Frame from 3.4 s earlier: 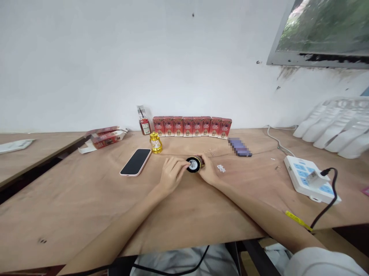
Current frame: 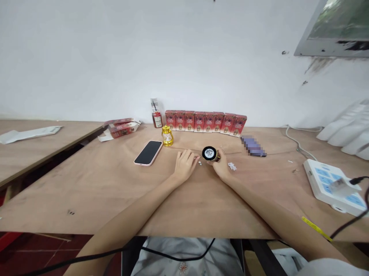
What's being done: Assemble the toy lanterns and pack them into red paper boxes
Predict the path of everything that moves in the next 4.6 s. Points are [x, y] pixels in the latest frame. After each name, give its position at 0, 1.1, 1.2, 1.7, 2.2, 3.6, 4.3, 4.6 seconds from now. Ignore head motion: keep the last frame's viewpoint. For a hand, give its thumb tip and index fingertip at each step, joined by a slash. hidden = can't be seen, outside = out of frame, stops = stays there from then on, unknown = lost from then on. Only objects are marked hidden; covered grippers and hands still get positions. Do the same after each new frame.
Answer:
black and gold toy lantern: [210, 154] [204, 161] [204, 161] [212, 151] [194, 159] [185, 152] [194, 159] [196, 161]
small white battery cover: hidden hidden hidden hidden hidden [217, 162] [196, 161] [198, 162]
left hand: [198, 157]/[197, 159] [201, 158]/[199, 158] [202, 159]/[199, 156] [200, 157]/[197, 150] [203, 163]/[199, 152] [189, 156]/[187, 148] [195, 161]/[196, 154] [197, 164]/[195, 156]
right hand: [208, 160]/[210, 152] [206, 163]/[202, 155] [207, 163]/[203, 155] [206, 157]/[210, 150] [201, 164]/[201, 151] [218, 164]/[215, 164] [194, 163]/[196, 165] [197, 164]/[199, 166]

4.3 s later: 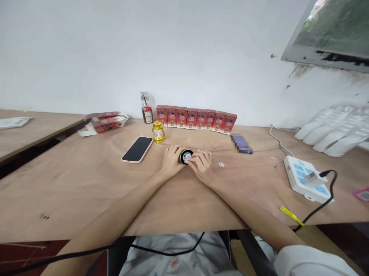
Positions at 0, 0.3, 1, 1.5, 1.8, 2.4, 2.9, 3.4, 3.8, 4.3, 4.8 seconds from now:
black and gold toy lantern: [186, 156] [188, 158] [186, 157] [184, 155] [186, 157] [184, 152] [184, 152] [183, 152] [173, 144] stops
small white battery cover: [188, 158] [190, 159] [188, 157] [186, 155] [190, 157] hidden hidden hidden [176, 143] stops
left hand: [188, 159]/[188, 151] [189, 161]/[187, 154] [190, 160]/[185, 152] [185, 156]/[181, 150] [185, 158]/[184, 150] [186, 157]/[178, 141] [185, 158]/[180, 146] [182, 155]/[181, 145] [176, 149]/[170, 140] stops
right hand: [186, 160]/[188, 162] [189, 161]/[191, 164] [192, 161]/[188, 158] [187, 166]/[185, 157] [188, 163]/[188, 157] [189, 159]/[194, 153] [188, 160]/[193, 153] [188, 162]/[192, 150] [195, 170]/[195, 173] unknown

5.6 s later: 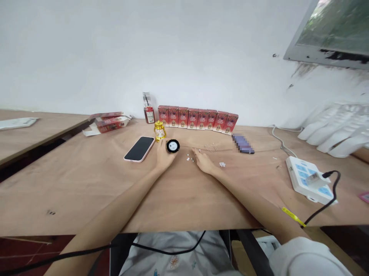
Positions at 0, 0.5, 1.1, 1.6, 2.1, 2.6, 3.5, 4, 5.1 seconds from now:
black and gold toy lantern: [172, 146] [174, 147] [178, 150] [179, 150] [181, 149] [183, 150] [187, 156] stops
small white battery cover: [173, 146] [175, 147] [178, 150] [179, 150] [182, 148] [184, 150] [188, 156] [188, 157] hidden
left hand: [175, 149]/[173, 142] [176, 150]/[175, 142] [180, 153]/[180, 143] [180, 153]/[181, 144] [182, 153]/[181, 143] [185, 155]/[184, 145] [182, 158]/[188, 149] [184, 158]/[188, 150] [183, 158]/[190, 151]
right hand: [198, 159]/[190, 149] [194, 153]/[187, 148] [195, 158]/[190, 157] [199, 156]/[195, 155] [195, 158]/[192, 155] [188, 160]/[190, 159] [194, 158]/[191, 157] [193, 159]/[190, 158] [193, 158]/[192, 160]

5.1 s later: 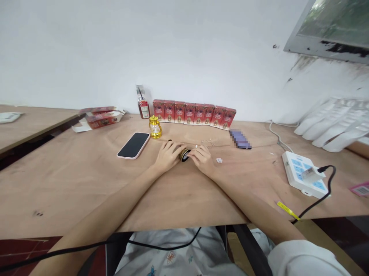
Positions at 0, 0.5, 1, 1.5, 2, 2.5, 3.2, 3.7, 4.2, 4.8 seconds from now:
black and gold toy lantern: [183, 154] [180, 147] [174, 147] [169, 142] [166, 140] [166, 140] [167, 141] [169, 141] [168, 140] [166, 139]
thin gold wire handle: hidden hidden [215, 141] [218, 136] [204, 139] [211, 139] [213, 142] [213, 144] [206, 144] [182, 156]
left hand: [178, 154]/[186, 147] [180, 151]/[179, 139] [178, 149]/[175, 138] [169, 139]/[160, 136] [161, 135]/[157, 137] [162, 135]/[158, 136] [164, 136]/[161, 137] [166, 137]/[163, 137] [164, 137]/[162, 135] [161, 136]/[160, 135]
right hand: [189, 154]/[188, 157] [195, 148]/[196, 147] [207, 145]/[205, 144] [209, 142]/[208, 144] [209, 139]/[207, 141] [216, 140]/[213, 144] [219, 144]/[215, 140] [219, 146]/[218, 146] [211, 149]/[210, 149] [185, 159]/[187, 159]

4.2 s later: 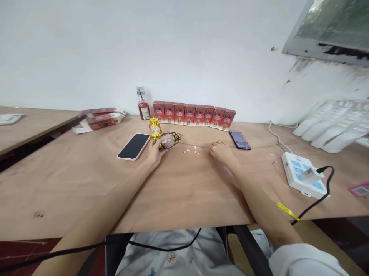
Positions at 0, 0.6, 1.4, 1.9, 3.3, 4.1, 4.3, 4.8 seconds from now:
black and gold toy lantern: [168, 141] [166, 140] [171, 145] [174, 147] stops
thin gold wire handle: [206, 146] [182, 157] [184, 154] [188, 153] [188, 154] [190, 155] [190, 154] [192, 152]
left hand: [165, 138]/[163, 136] [161, 137]/[161, 136] [170, 140]/[166, 138] [173, 142]/[171, 139] stops
right hand: [211, 150]/[210, 151] [186, 160]/[187, 160] [185, 161]/[187, 146] [186, 159]/[190, 143] [186, 160]/[189, 143] [188, 160]/[185, 147] [187, 159]/[186, 146] [190, 157]/[189, 143]

